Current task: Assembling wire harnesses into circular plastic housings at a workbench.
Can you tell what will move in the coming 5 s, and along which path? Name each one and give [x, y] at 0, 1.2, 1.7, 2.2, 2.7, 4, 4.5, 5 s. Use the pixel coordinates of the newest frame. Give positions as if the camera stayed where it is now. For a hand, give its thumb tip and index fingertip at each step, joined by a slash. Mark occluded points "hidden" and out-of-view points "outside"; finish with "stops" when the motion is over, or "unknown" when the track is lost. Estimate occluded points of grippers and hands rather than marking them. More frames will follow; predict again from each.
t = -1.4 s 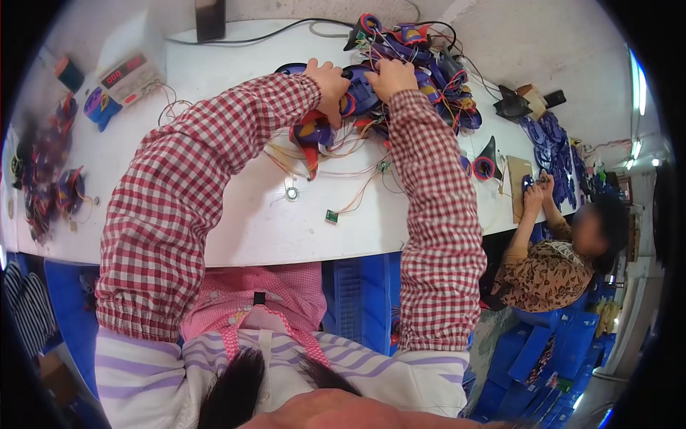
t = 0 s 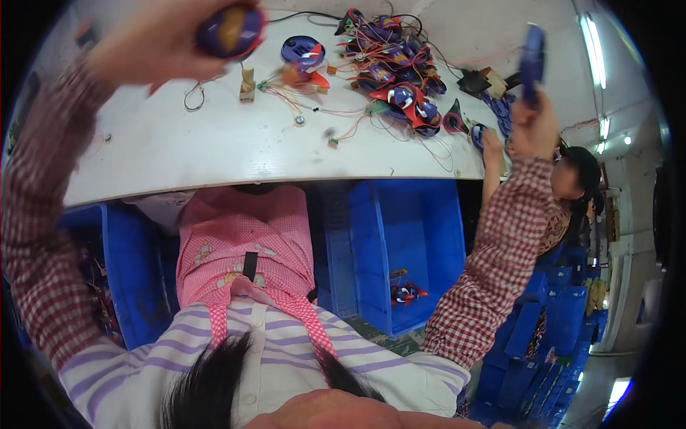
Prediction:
purple horned toy head with red collar: [230, 32] [132, 132] stops
round purple plastic base: [532, 64] [256, 134] [262, 147] [259, 144] [248, 144] stops
wired test plug with wooden handle: [248, 86] [250, 84] [260, 130] [256, 141] stops
wire harness with small circuit boards: hidden [141, 169] [141, 169] [141, 169] [141, 169] [151, 179] [148, 184] [164, 183]
left hand: [232, 60]/[247, 3] [183, 125]/[184, 101] [239, 133]/[236, 126] [237, 129]/[237, 120] [177, 129]/[175, 119] [135, 185]/[132, 182] [138, 204]/[124, 189] [163, 228]/[148, 218]
right hand: [543, 89]/[537, 88] [259, 82]/[275, 68] [268, 134]/[271, 122] [258, 148]/[259, 133] [263, 145]/[272, 130] [194, 159]/[185, 163] [194, 169]/[188, 165] [194, 172]/[187, 168]

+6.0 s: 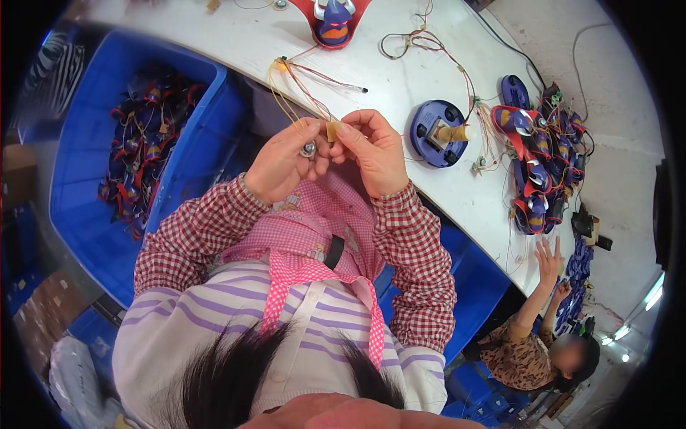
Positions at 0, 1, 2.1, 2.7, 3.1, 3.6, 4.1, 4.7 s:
purple horned toy head with red collar: [333, 19] [333, 19] [333, 19] [333, 19] [333, 19] [333, 19] [342, 25] [366, 27]
wired test plug with wooden handle: [447, 133] [447, 133] [447, 133] [447, 133] [454, 129] [481, 114] stops
wire harness with small circuit boards: [307, 100] [305, 96] [305, 86] [318, 75] [318, 75] [318, 75] [356, 88] [389, 100]
left hand: [316, 124]/[329, 130] [319, 131]/[322, 131] [322, 122]/[322, 127] [366, 91]/[366, 82] [429, 157]/[442, 92] [393, 129]/[395, 80] [334, 42]/[319, 9] [362, 36]/[367, 27]
right hand: [343, 128]/[342, 120] [335, 133]/[335, 124] [345, 137]/[343, 127] [418, 156]/[433, 141] [443, 131]/[451, 122] [484, 110]/[486, 106] [290, 78]/[290, 54] [423, 83]/[422, 81]

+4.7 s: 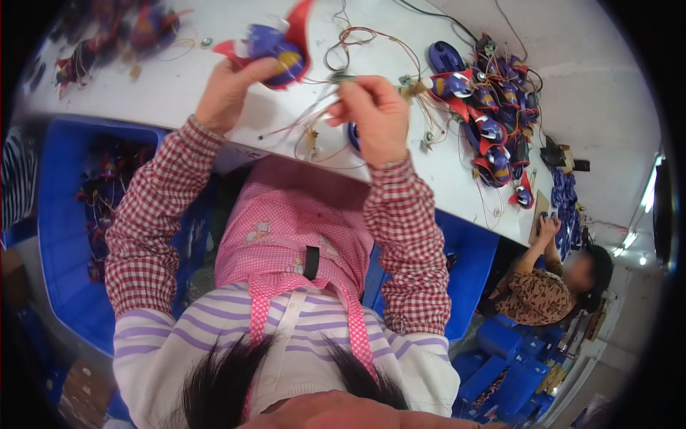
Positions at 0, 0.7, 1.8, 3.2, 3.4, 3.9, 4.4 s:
purple horned toy head with red collar: [274, 54] [351, 99] [68, 58] hidden hidden hidden hidden
round purple plastic base: [356, 136] [357, 144] [80, 66] hidden hidden hidden hidden
wire harness with small circuit boards: [319, 113] [328, 152] [88, 89] hidden hidden hidden hidden
purple horned toy head with red collar: [452, 86] [452, 86] [452, 86] [452, 97] [452, 96] [512, 3] hidden
round purple plastic base: [445, 58] [445, 58] [445, 58] [445, 58] [435, 56] [532, 41] [604, 135]
wire harness with small circuit boards: [431, 116] [431, 116] [431, 116] [431, 116] [431, 116] [492, 42] [588, 122]
left hand: [274, 64]/[278, 50] [350, 129]/[348, 92] [80, 52]/[79, 56] [428, 110]/[455, 91] [427, 107]/[450, 91] [500, 24]/outside unknown
right hand: [344, 88]/[344, 85] [388, 92]/[393, 79] [258, 111]/[255, 97] [454, 58]/[453, 50] [438, 52]/[436, 47] [536, 50]/[531, 51] [608, 122]/[603, 111]

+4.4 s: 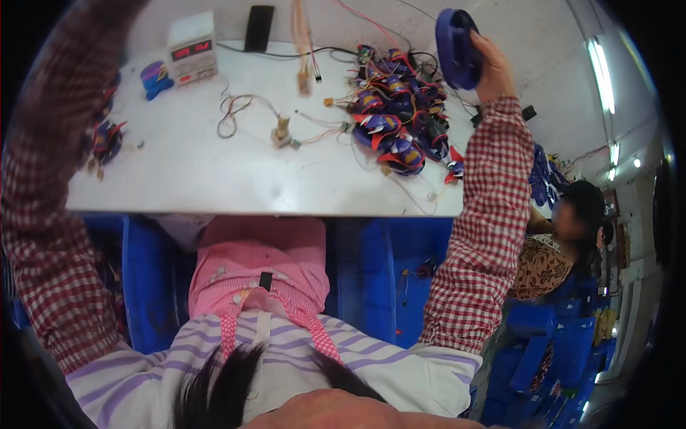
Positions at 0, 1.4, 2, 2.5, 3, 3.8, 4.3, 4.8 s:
wired test plug with wooden handle: [281, 133] [289, 125] [271, 155] [269, 163] stops
round purple plastic base: [458, 49] [266, 166] [268, 166] [266, 167] [254, 169] stops
wire harness with small circuit boards: [304, 51] [166, 193] [166, 193] [166, 193] [166, 193] [175, 211] [175, 211] [181, 207]
right hand: [473, 38]/[465, 33] [284, 126]/[298, 118] [270, 157]/[280, 150] [267, 164]/[275, 156] [258, 171]/[269, 159] [207, 227]/[201, 223] [205, 229]/[202, 226] [208, 223]/[205, 221]

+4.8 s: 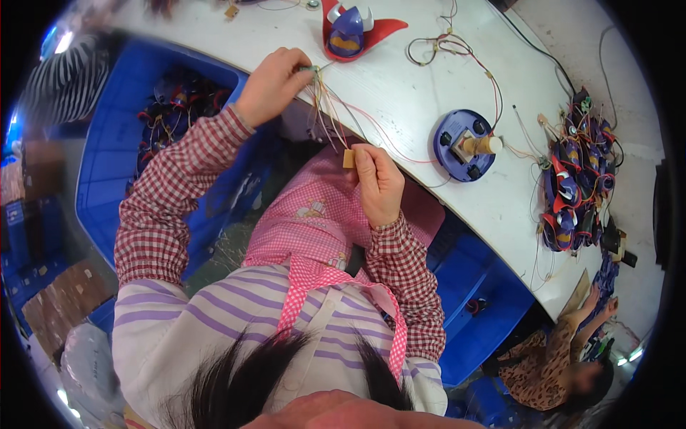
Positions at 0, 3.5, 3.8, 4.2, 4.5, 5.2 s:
wire harness with small circuit boards: [330, 112] [337, 109] [335, 109] [336, 106] [342, 97] [348, 92]
left hand: [310, 73]/[308, 67] [322, 70]/[323, 67] [318, 72]/[320, 67] [320, 68]/[321, 64] [325, 59]/[327, 57] [361, 126]/[360, 134]

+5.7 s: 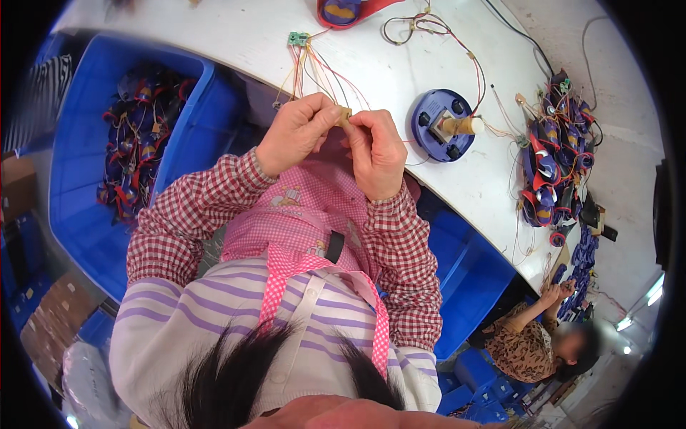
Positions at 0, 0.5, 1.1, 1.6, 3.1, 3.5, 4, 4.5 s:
wired test plug with wooden handle: [456, 125] [456, 125] [456, 124] [474, 138] [456, 130] stops
wire harness with small circuit boards: [315, 73] [313, 70] [304, 57] [304, 57] [317, 76] [318, 75] [326, 80] [317, 80]
left hand: [337, 111]/[338, 125] [333, 110]/[331, 120] [420, 144]/[447, 85] [421, 152]/[447, 94] [303, 146]/[304, 133] [277, 128]/[275, 117] [300, 35]/[301, 24] [296, 42]/[292, 37]
right hand: [348, 127]/[353, 119] [345, 115]/[347, 102] [446, 124]/[465, 115] [456, 138]/[472, 131] [368, 128]/[379, 113] [357, 116]/[372, 102] [287, 150]/[301, 124] [282, 114]/[280, 113]

